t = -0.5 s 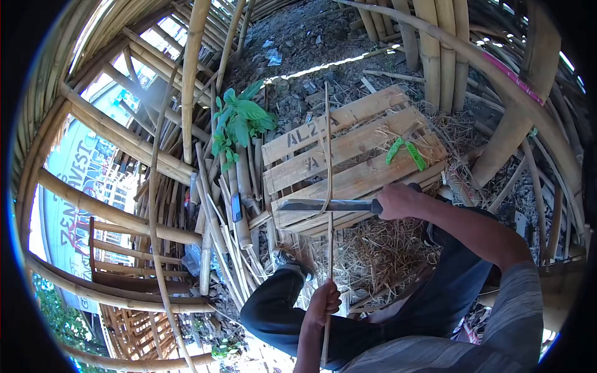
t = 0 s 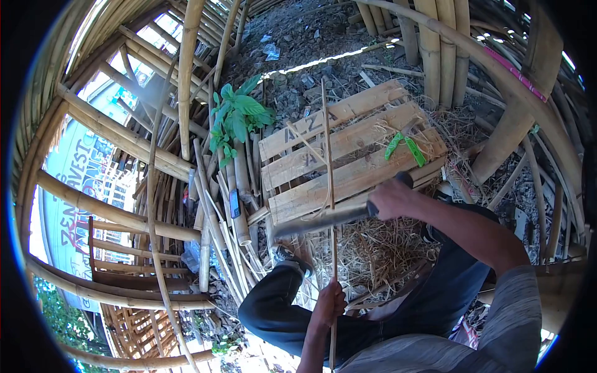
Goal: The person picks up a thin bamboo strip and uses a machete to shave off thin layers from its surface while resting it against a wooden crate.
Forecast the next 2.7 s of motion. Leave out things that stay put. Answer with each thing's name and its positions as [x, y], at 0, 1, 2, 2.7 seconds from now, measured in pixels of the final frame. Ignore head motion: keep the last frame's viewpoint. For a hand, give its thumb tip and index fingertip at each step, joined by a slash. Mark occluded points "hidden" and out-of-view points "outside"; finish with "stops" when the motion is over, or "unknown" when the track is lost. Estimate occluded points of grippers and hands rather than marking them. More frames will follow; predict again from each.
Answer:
machete with black handle: [341, 214] [351, 201] [340, 205] [335, 230]
thin bamboo strip: [333, 224] [333, 218] [327, 226] [322, 229]
left hand: [332, 276]/[334, 293] [326, 291]/[331, 305] [328, 291]/[331, 307] [322, 293]/[325, 308]
right hand: [382, 213]/[381, 204] [392, 204]/[392, 196] [381, 199]/[381, 194] [378, 219]/[381, 211]

